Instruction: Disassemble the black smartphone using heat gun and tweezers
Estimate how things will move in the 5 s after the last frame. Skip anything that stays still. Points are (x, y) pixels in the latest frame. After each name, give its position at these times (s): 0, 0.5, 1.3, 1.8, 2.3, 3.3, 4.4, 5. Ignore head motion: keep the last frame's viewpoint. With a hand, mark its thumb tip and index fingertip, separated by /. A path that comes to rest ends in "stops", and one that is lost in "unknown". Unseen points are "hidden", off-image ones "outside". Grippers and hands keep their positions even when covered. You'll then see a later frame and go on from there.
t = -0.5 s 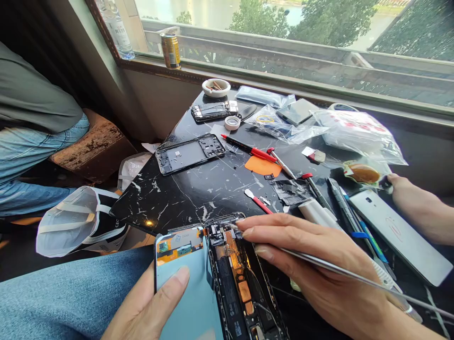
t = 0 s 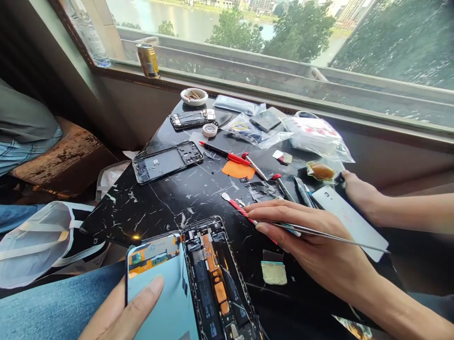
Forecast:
black smartphone: hidden (210, 301) outside outside outside outside outside outside
metal tweezers: (326, 236) (287, 246) hidden outside outside hidden hidden hidden
right hand: (257, 222)/(245, 220) (271, 250)/(280, 287) unknown

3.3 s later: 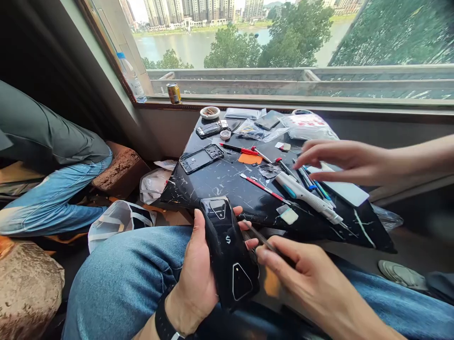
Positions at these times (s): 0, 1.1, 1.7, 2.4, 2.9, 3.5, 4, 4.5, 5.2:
black smartphone: (229, 252) (233, 261) (234, 259) (240, 263) (245, 264) (245, 266) (245, 270) (249, 275) (258, 278)
metal tweezers: (266, 244) (307, 305) (319, 308) (317, 296) (322, 298) (321, 178) (291, 194) (302, 208) (302, 208)
hourglass-shaped black phone back cover: (229, 246) (235, 255) (236, 253) (245, 260) (248, 259) (247, 266) (247, 273) (251, 276) (260, 281)
left hand: (200, 209)/(238, 210) (213, 218)/(244, 221) (213, 223)/(239, 219) (221, 233)/(231, 214) (233, 243)/(231, 213) (229, 225)/(254, 234) (228, 228)/(260, 248) (233, 228)/(267, 249) (237, 235)/(266, 235)
right hand: (252, 248)/(269, 273) (263, 275)/(244, 276) (253, 270)/(236, 263) (282, 282)/(255, 272) (291, 281)/(257, 270) (309, 204)/(336, 219) (304, 217)/(309, 209) (300, 213)/(300, 208) (293, 211)/(281, 212)

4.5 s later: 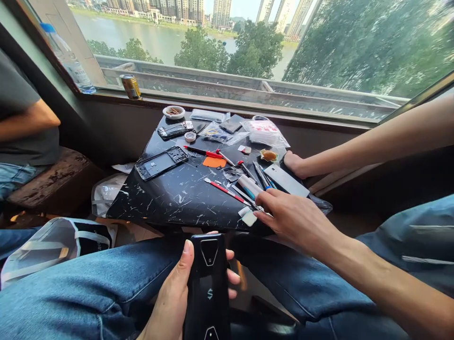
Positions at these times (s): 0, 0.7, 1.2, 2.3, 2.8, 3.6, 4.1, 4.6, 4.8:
black smartphone: (209, 291) (212, 299) (231, 315) (219, 305) (215, 328) outside outside outside outside
small tape-wrapped pry blade: (248, 216) (242, 213) (246, 251) hidden hidden outside outside outside (216, 332)
hourglass-shaped black phone back cover: (210, 293) (214, 302) (230, 323) hidden hidden hidden outside outside outside
left hand: (192, 242)/(229, 256) (188, 255)/(225, 244) (151, 175)/(186, 188) (144, 164)/(158, 169) (137, 164)/(159, 177) (149, 153)/(158, 167) (147, 162)/(170, 147) outside (190, 332)/outside
right hand: (258, 214)/(258, 209) (251, 214)/(242, 215) (240, 255)/(242, 270) unknown

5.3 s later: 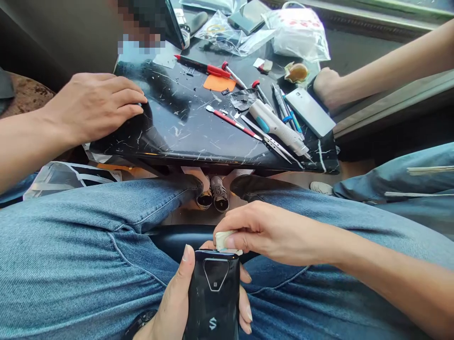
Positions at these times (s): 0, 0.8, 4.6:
black smartphone: (214, 302) (208, 298) (172, 172)
small tape-wrapped pry blade: (227, 243) (227, 255) outside
hourglass-shaped black phone back cover: (214, 310) (199, 309) (210, 71)
left hand: (192, 244)/(248, 283) (103, 95)/(140, 91) (156, 183)/(147, 171)
right hand: (218, 247)/(223, 262) (209, 278)/(231, 279) (193, 4)/(197, 0)

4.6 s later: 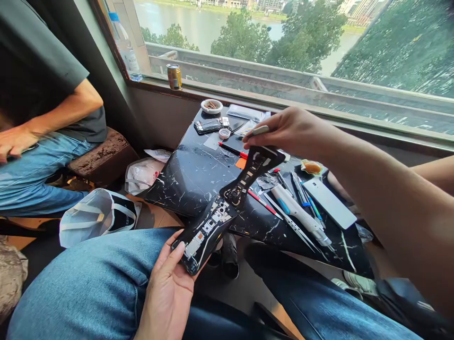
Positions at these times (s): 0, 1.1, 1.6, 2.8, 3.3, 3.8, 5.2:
black smartphone: (203, 234) (214, 238) (211, 237) (212, 237) (216, 236) stops
small tape-wrapped pry blade: (257, 132) (191, 146) hidden (251, 210) (251, 210) (251, 210) hidden
hourglass-shaped black phone back cover: (250, 174) (205, 176) (198, 171) stops
white electric screwdriver: (301, 215) (301, 215) (301, 215) (301, 215) (291, 208) hidden (187, 146)
left hand: (188, 242)/(184, 228) (197, 231)/(224, 229) (196, 230)/(221, 228) (199, 229)/(221, 226) (197, 224)/(230, 227) (198, 226)/(237, 234) (197, 226)/(238, 235)
right hand: (246, 143)/(247, 137) (186, 149)/(182, 150) (230, 187)/(236, 192) (306, 198)/(309, 202) (296, 218)/(308, 218) unknown

